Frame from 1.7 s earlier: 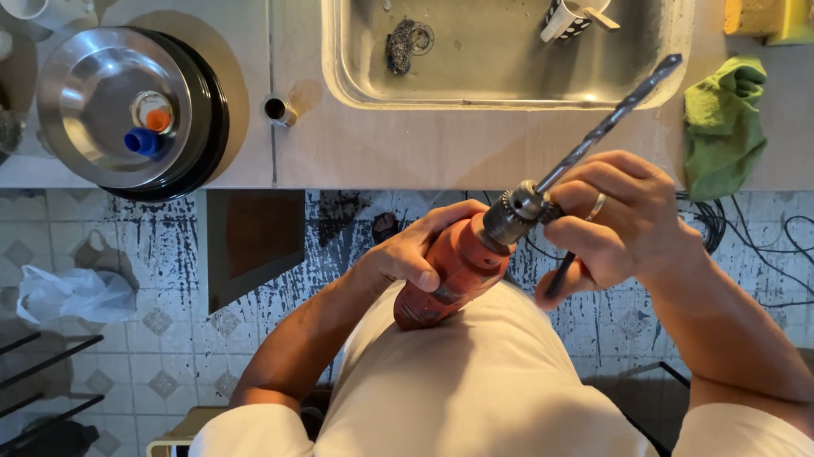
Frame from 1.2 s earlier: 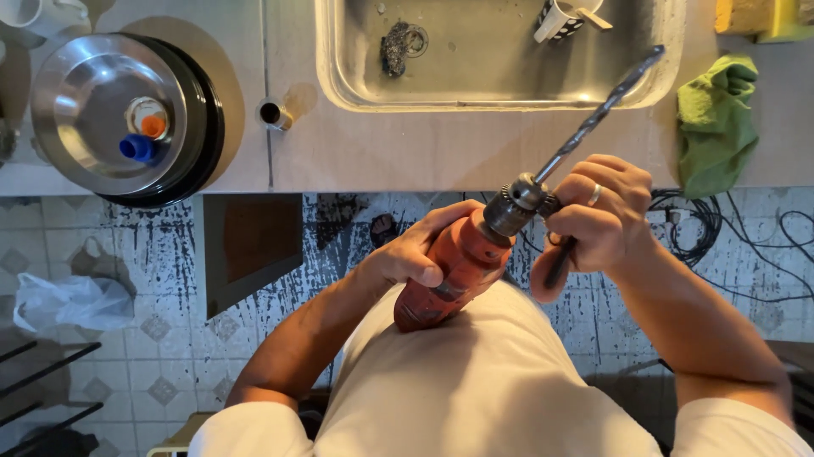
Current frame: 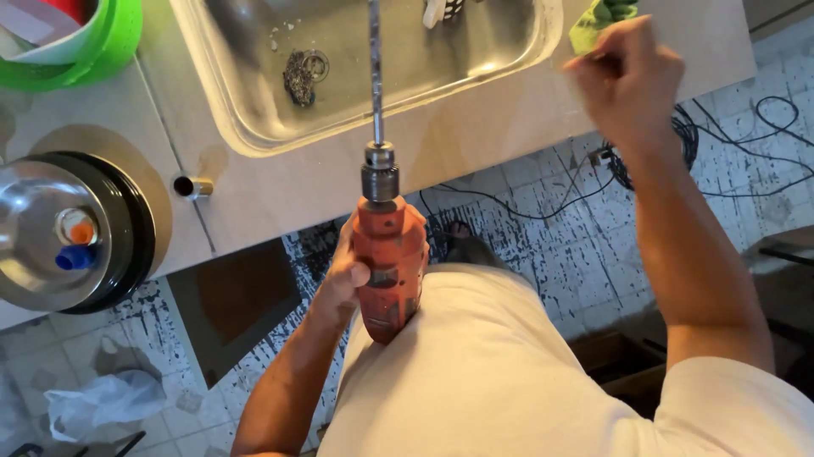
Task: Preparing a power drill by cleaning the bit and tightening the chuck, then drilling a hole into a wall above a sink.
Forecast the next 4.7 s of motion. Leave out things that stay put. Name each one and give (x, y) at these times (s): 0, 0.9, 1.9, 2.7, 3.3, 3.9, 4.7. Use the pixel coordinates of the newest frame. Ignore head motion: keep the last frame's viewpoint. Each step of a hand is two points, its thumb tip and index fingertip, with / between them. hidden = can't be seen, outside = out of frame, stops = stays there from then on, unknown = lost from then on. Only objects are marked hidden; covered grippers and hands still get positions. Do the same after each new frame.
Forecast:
red power drill: (385, 254) (410, 227) (179, 411) outside (243, 433) (346, 329) (122, 327)
left hand: (365, 271)/(415, 221) (379, 208)/(418, 192) (155, 429)/(160, 372) outside (247, 433)/(235, 368) (344, 331)/(362, 285) (82, 321)/(119, 302)
right hand: (576, 53)/(600, 50) (668, 103)/(670, 88) (383, 233)/(385, 228) (380, 202)/(381, 199) (426, 338)/(433, 333) (526, 298)/(527, 300) (212, 200)/(185, 185)

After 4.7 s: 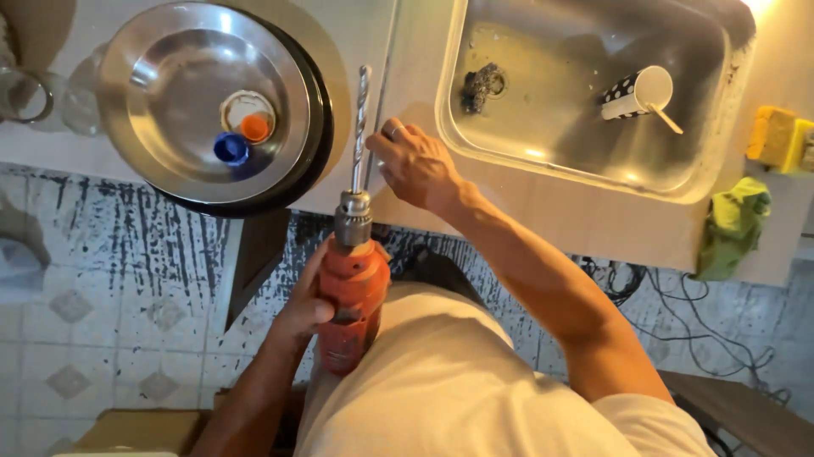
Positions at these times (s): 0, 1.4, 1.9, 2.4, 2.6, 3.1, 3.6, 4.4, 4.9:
red power drill: (351, 294) (486, 240) (487, 235) (479, 252) (475, 266) (404, 280) (491, 199) (658, 175) (653, 49)
short metal pipe: hidden hidden hidden hidden (493, 97) (371, 173) (377, 165) stops
left hand: (318, 271)/(342, 261) (502, 239)/(458, 212) (505, 230)/(464, 208) (490, 257)/(452, 218) (489, 276)/(456, 227) (385, 296)/(404, 223) (444, 157)/(513, 166) (619, 68)/(665, 80) (651, 124)/(628, 79)

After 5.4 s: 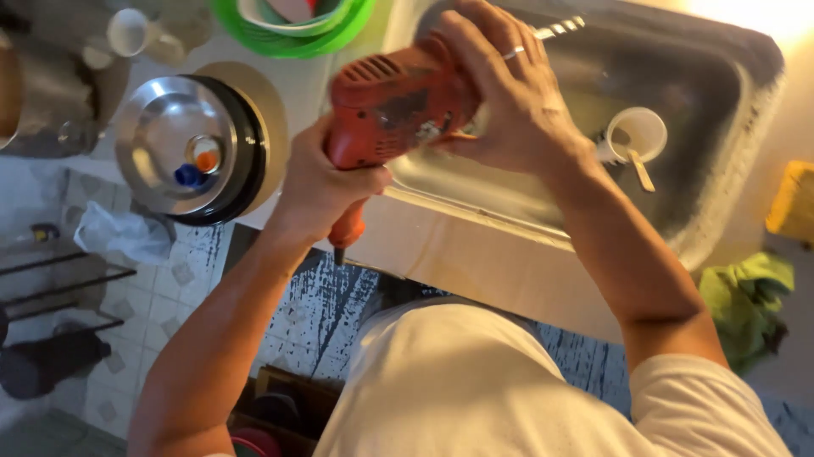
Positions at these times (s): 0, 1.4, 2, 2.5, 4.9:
red power drill: (401, 102) (415, 179) (387, 9) outside outside
left hand: (386, 176)/(369, 149) (349, 228)/(367, 165) (379, 87)/(379, 45) outside outside
right hand: (431, 143)/(450, 23) (500, 150)/(509, 138) (404, 47)/outside outside outside

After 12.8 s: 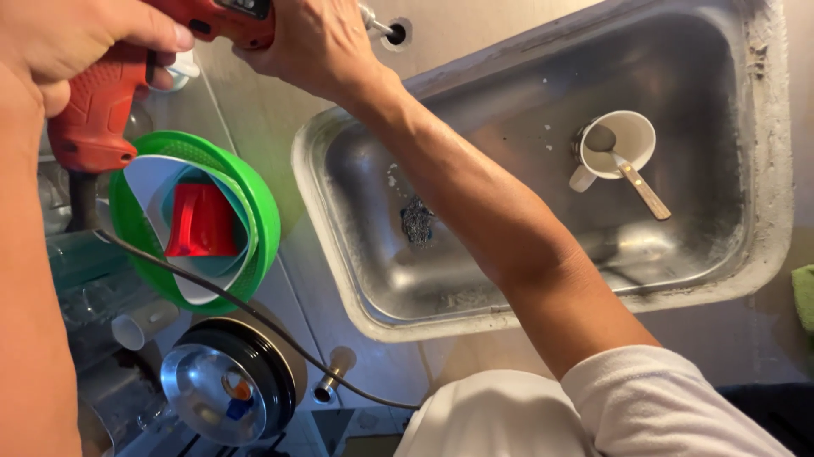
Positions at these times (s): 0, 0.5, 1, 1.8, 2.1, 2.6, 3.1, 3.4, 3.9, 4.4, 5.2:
red power drill: (191, 23) (214, 85) (239, 120) (266, 154) (277, 161) (257, 147) (235, 124) (247, 143) (263, 164) (241, 142) (274, 172)
left hand: (187, 38)/(180, 33) (239, 143)/(212, 111) (268, 167)/(244, 141) (301, 191)/(271, 171) (313, 198)/(278, 179) (293, 189)/(265, 169) (268, 170)/(243, 148) (282, 187)/(255, 161) (299, 199)/(266, 181) (273, 184)/(245, 162) (311, 207)/(274, 191)

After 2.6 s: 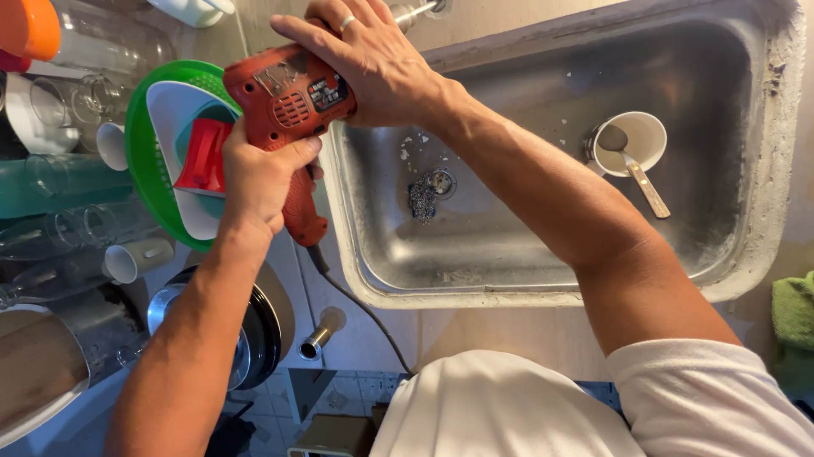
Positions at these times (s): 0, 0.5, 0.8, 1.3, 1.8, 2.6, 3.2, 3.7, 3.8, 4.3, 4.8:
red power drill: (293, 93) (274, 68) (283, 88) (297, 110) (277, 86) (306, 120) (295, 117) (268, 76) (264, 65) (281, 92) (313, 129)
left hand: (321, 140)/(296, 117) (299, 118)/(278, 93) (310, 137)/(287, 108) (325, 151)/(295, 129) (302, 133)/(278, 107) (335, 161)/(301, 140) (324, 155)/(292, 135) (292, 124)/(269, 97) (288, 117)/(264, 90) (306, 140)/(282, 114) (341, 167)/(310, 149)
right hand: (311, 96)/(278, 21) (310, 78)/outside (309, 90)/(277, 10) (312, 105)/(277, 37) (312, 91)/(270, 14) (319, 117)/(287, 49) (317, 112)/(276, 47) (307, 86)/(267, 7) (309, 81)/(271, 1) (308, 90)/(270, 22) (330, 119)/(291, 61)

